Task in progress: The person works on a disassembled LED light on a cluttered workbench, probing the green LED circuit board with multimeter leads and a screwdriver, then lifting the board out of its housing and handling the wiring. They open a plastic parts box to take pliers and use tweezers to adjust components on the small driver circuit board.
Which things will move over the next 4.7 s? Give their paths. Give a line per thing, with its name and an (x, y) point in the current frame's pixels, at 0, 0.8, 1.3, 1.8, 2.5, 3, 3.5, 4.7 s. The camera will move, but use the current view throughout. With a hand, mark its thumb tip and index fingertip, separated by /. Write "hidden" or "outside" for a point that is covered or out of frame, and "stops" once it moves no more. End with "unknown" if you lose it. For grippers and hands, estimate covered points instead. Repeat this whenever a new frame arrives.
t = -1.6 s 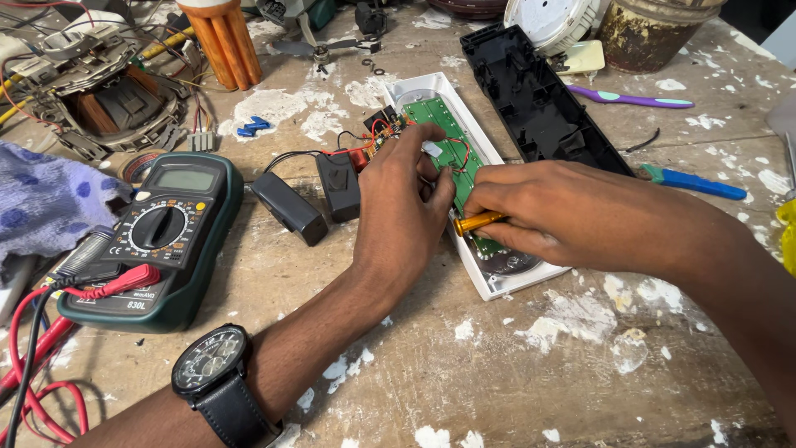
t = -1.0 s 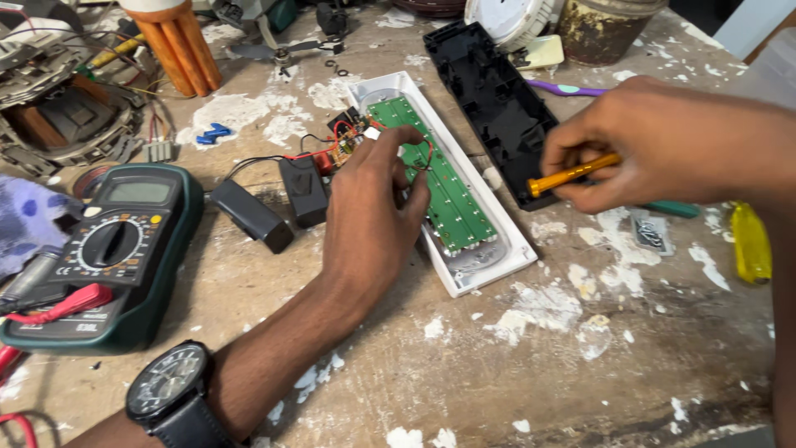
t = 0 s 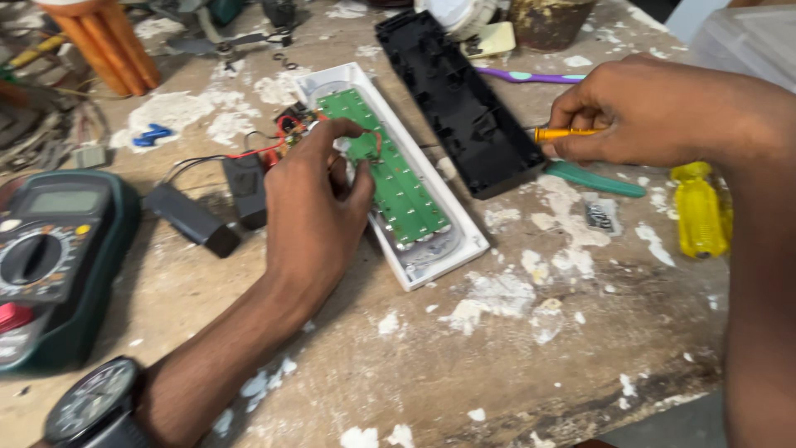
orange precision screwdriver: (566, 133) (444, 62) (368, 78) (378, 83) (381, 82) (377, 82) (380, 82) (369, 83)
left hand: (362, 171)/(357, 136) (349, 154)/(336, 138) stops
right hand: (547, 158)/(564, 139) (443, 42)/(437, 49) (354, 56)/(369, 41) (367, 64)/(385, 52) (370, 70)/(390, 51) (360, 98)/(367, 29) (371, 93)/(366, 42) (348, 102)/(347, 40)

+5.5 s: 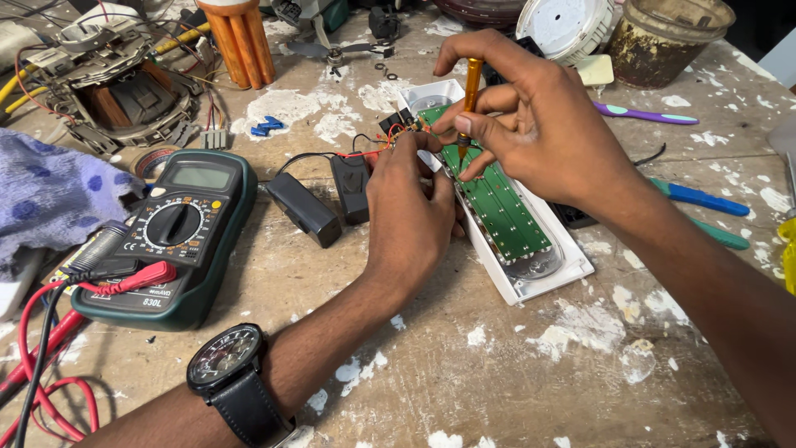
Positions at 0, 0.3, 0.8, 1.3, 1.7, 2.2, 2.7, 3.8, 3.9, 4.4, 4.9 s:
orange precision screwdriver: (469, 107) (476, 106) (482, 104) (486, 107) (480, 105) (479, 106) (485, 106) (483, 109) (479, 112) (483, 110) (486, 110)
right hand: (466, 119)/(442, 65) (447, 130)/(451, 65) (466, 118)/(462, 63) (479, 113)/(466, 53) (464, 111)/(451, 54) (456, 115)/(444, 51) (464, 114)/(456, 40) (464, 125)/(458, 64) (454, 128)/(449, 70) (467, 117)/(453, 50) (473, 112)/(457, 46)

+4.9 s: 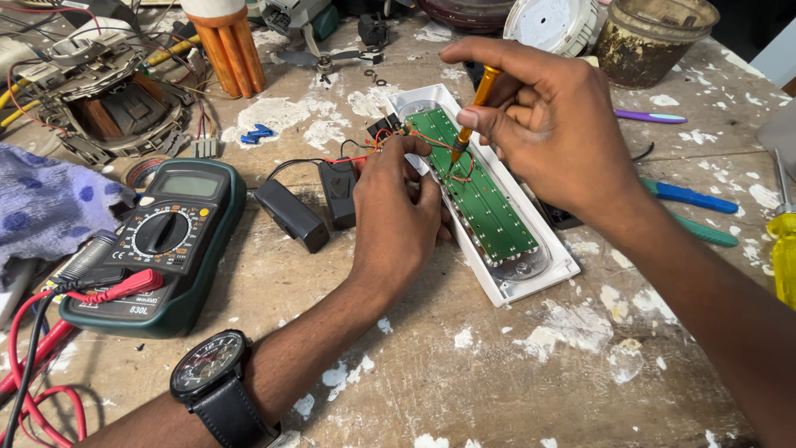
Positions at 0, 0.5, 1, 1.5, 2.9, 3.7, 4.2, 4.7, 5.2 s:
orange precision screwdriver: (473, 113) (471, 112) (473, 110) (465, 112) (476, 111) (450, 167) (438, 172) (435, 173) (449, 152)
right hand: (461, 115)/(443, 50) (463, 115)/(441, 46) (464, 120)/(442, 46) (448, 135)/(430, 61) (466, 109)/(451, 27) (457, 186)/(443, 162) (466, 177)/(442, 155) (459, 176)/(447, 150) (455, 169)/(453, 154)

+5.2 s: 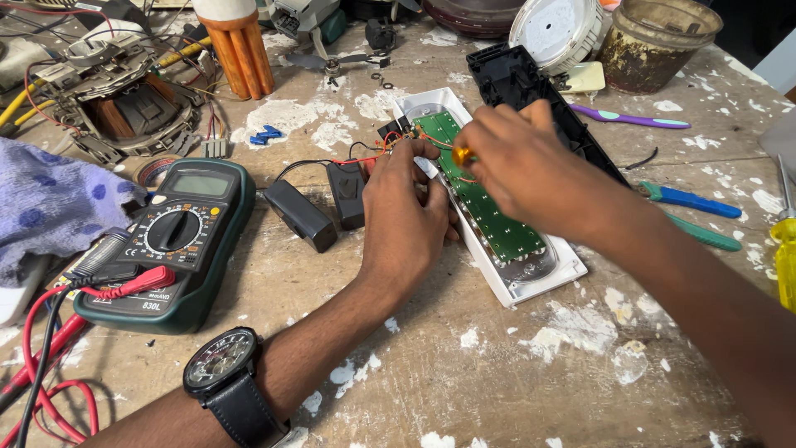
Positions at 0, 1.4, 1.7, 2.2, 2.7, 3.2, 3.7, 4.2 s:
orange precision screwdriver: (463, 156) (699, 228) (706, 233) (685, 143) (558, 102) (505, 50) (501, 57) (497, 62)
left hand: (437, 181)/(431, 158) (500, 211)/(492, 187) (498, 214)/(489, 191) (481, 204)/(466, 182) (473, 211)/(460, 178) (473, 206)/(442, 142) (471, 187)/(447, 170) (452, 176)/(428, 161)
right hand: (469, 171)/(467, 157) (694, 256)/(700, 249) (704, 261)/(719, 262) (671, 166)/(656, 152) (545, 95)/(542, 109) (502, 38)/(502, 38) (494, 48)/(498, 45) (488, 55)/(493, 56)

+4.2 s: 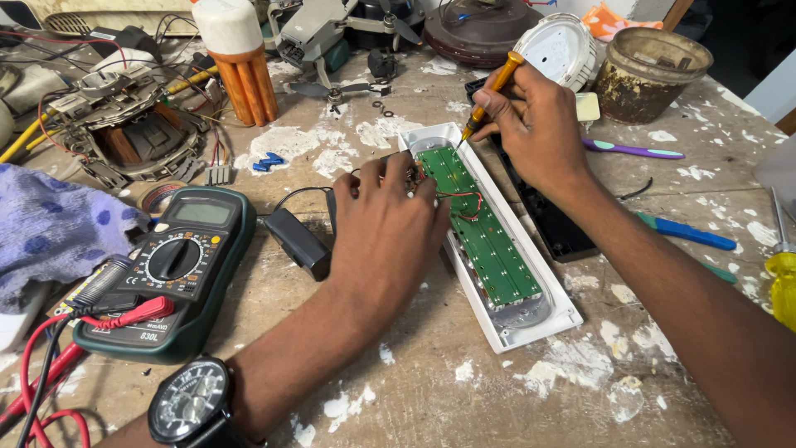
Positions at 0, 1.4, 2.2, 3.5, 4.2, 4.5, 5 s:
orange precision screwdriver: (489, 98) (486, 94) (489, 97) (467, 99) (482, 97) stops
left hand: (445, 208)/(422, 192) (414, 194)/(429, 180) stops
right hand: (480, 93)/(485, 92) (476, 97)/(501, 58) (476, 95)/(488, 48) (445, 115)/(449, 58) (470, 105)/(470, 47) stops

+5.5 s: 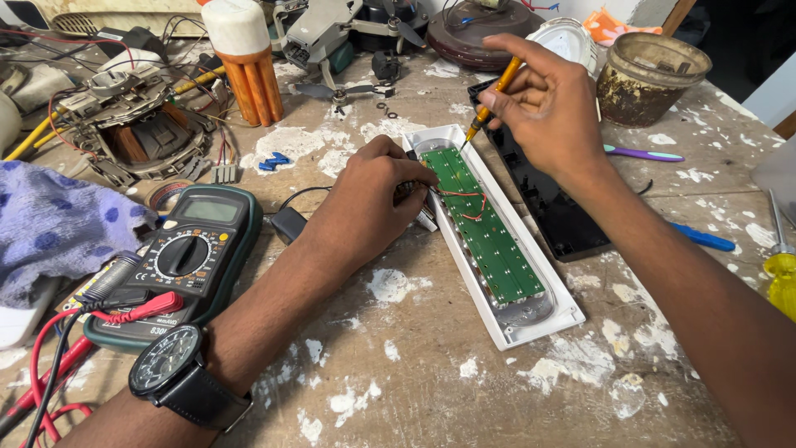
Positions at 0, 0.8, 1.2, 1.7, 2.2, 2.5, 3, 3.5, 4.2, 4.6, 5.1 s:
orange precision screwdriver: (491, 100) (494, 90) (485, 91) (465, 109) (446, 121) (458, 115) (475, 100) (496, 88) (584, 101) (709, 178) (702, 228)
left hand: (418, 196)/(434, 180) (419, 195)/(433, 180) (420, 197)/(434, 178) (420, 196)/(434, 179) (420, 195)/(434, 179) (420, 196)/(436, 179) (420, 196)/(434, 178) (424, 201)/(432, 184) (463, 216)/(460, 195) (493, 276)/(497, 244) (507, 304)/(515, 277)
right hand: (484, 98)/(486, 39) (491, 89)/(478, 33) (469, 151)/(459, 127) (464, 157)/(458, 145) (461, 155)/(455, 145) (456, 156)/(464, 141) (463, 148)/(470, 137) (481, 142)/(479, 127) (564, 168)/(564, 149) (689, 238)/(685, 230) (689, 297)/(677, 278)

